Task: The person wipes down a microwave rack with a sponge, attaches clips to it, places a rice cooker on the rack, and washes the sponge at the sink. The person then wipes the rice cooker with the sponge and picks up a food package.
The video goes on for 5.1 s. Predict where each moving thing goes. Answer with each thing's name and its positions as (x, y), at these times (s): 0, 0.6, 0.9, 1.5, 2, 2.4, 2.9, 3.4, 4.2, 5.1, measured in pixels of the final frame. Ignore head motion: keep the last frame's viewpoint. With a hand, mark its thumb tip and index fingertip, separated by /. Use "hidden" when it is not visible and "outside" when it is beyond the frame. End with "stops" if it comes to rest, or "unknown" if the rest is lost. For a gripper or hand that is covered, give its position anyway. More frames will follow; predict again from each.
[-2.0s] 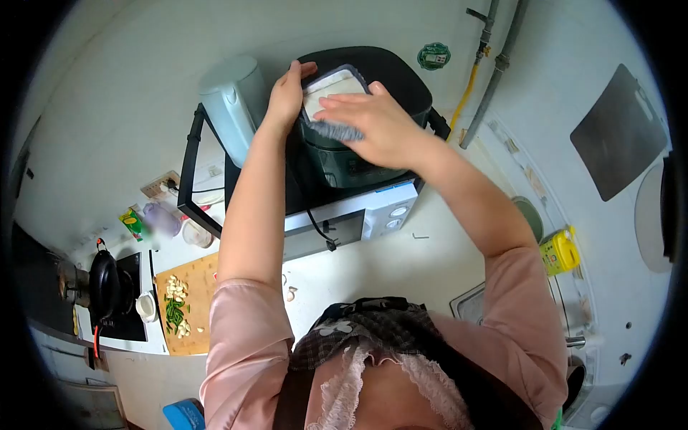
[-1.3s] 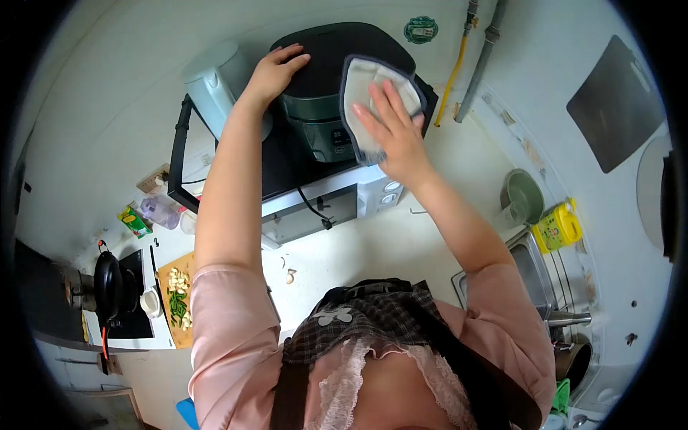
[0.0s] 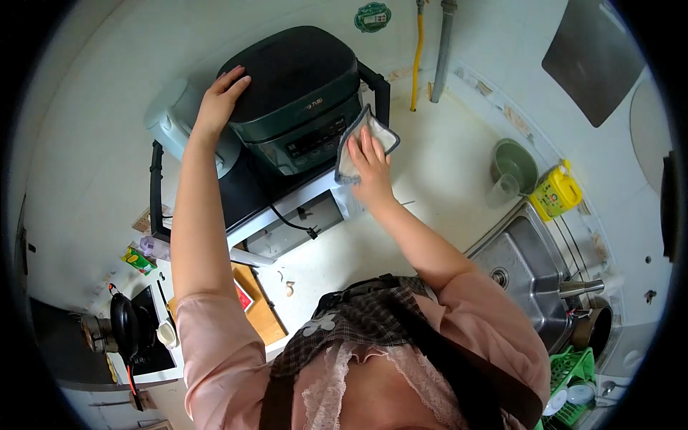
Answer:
grey and white sponge cloth: (363, 143) (366, 144) (358, 143) (353, 141) (349, 138) (346, 166) (255, 155) (299, 181) (381, 225) (378, 231)
black power cord with plug: (290, 223) (290, 223) (290, 223) (290, 223) (290, 223) (290, 223) (290, 223) (290, 223) (245, 202) (134, 132)
right hand: (357, 175)/(349, 136) (364, 139)/(375, 141) (351, 116)/(371, 137) (346, 115)/(363, 130) (349, 117)/(358, 122) (339, 160)/(354, 154) (276, 175)/(251, 160) (320, 205)/(302, 190) (390, 230)/(389, 222) (385, 236)/(385, 230)

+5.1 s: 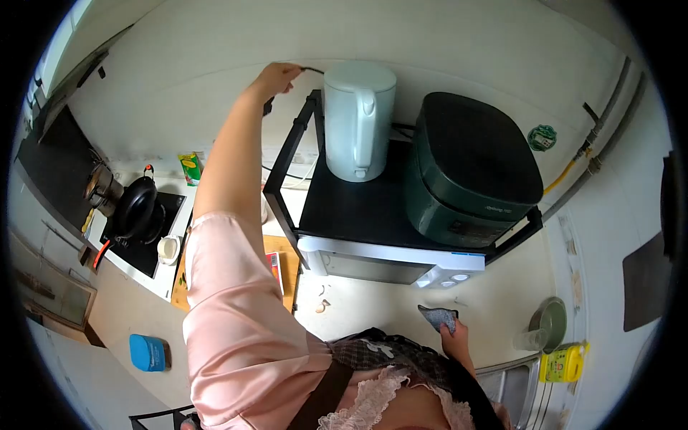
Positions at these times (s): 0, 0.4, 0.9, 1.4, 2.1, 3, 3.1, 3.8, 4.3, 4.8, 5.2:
grey and white sponge cloth: (440, 318) (430, 312) (431, 317) (458, 314) (487, 303) (526, 242) (511, 241) (472, 288) (463, 311) (450, 330) (443, 327)
black power cord with plug: (299, 70) (292, 109) (293, 110) (294, 126) stops
left hand: (297, 69)/(298, 70) (287, 116)/(293, 116) (286, 121)/(280, 106) (274, 165)/(272, 151) (426, 252)/(429, 227) (466, 257)/(466, 251) (448, 268)/(448, 260) (435, 252)/(437, 232) (442, 234)/(426, 195) (451, 238)/(430, 197) (447, 241)/(430, 204)
right hand: (443, 325)/(444, 320) (433, 319)/(436, 313) (432, 325)/(436, 321) (462, 322)/(461, 319) (493, 311)/(496, 303) (500, 277)/(516, 246) (492, 270)/(500, 236) (473, 302)/(475, 289) (464, 321)/(468, 314) (446, 346)/(451, 333) (438, 346)/(442, 333)

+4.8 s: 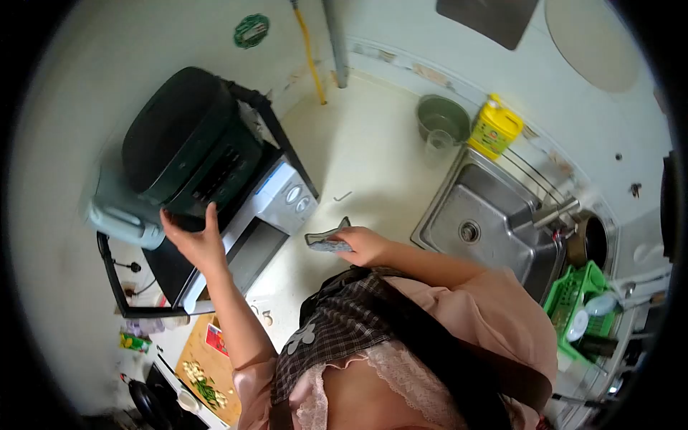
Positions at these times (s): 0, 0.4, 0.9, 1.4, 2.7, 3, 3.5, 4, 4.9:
grey and white sponge cloth: (329, 239) (325, 242) (324, 226) (309, 260) (322, 257) stops
red food package: (216, 339) (216, 339) (216, 339) (216, 339) (224, 340) (223, 339) (217, 345) (289, 278) (344, 172)
left hand: (211, 205)/(164, 208) (211, 210)/(168, 213) (251, 279)/(238, 269) (295, 326)/(288, 321) (234, 349)/(237, 356) (231, 347)/(233, 350) (218, 369)/(213, 359) (263, 290)/(258, 279) (308, 283)/(304, 284)
right hand: (338, 254)/(331, 240) (335, 259)/(329, 246) (329, 238)/(323, 226) (319, 272)/(305, 267) (325, 261)/(325, 255) (332, 258)/(335, 253) (330, 260)/(336, 258) (302, 247)/(295, 249) (363, 176)/(359, 180)

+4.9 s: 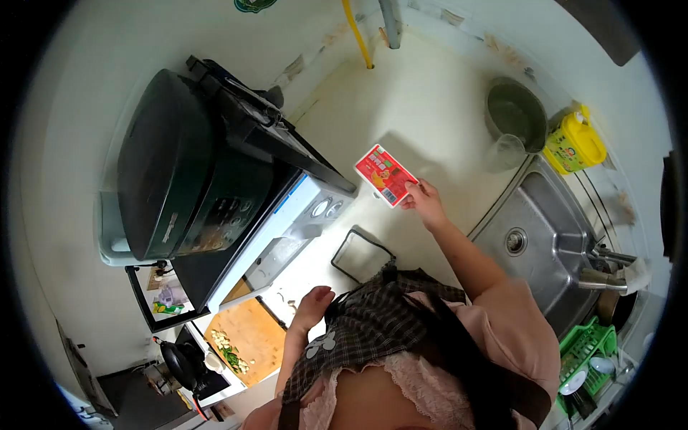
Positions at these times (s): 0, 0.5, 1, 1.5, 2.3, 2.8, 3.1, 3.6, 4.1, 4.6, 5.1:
red food package: (386, 175) (370, 164) (405, 111) (393, 133) (367, 177) (349, 274) (326, 379) (351, 410) (366, 409) (373, 425) (361, 429)
left hand: (332, 294)/(329, 291) (329, 295)/(325, 292) (331, 291)/(325, 287) (331, 293)/(325, 289) (331, 334)/(327, 330) (346, 373)/(344, 369) (337, 403)/(343, 395) (365, 417)/(369, 409) (379, 418)/(382, 410) (418, 402)/(423, 395) (381, 426)/(384, 427)
right hand: (409, 183)/(403, 185) (388, 169)/(384, 170) (421, 122)/(417, 125) (415, 138)/(412, 139) (373, 184)/(368, 180) (356, 270)/(355, 272) (315, 364)/(319, 362) (332, 406)/(336, 403) (349, 406)/(353, 403) (359, 424)/(361, 422) (351, 426)/(353, 425)

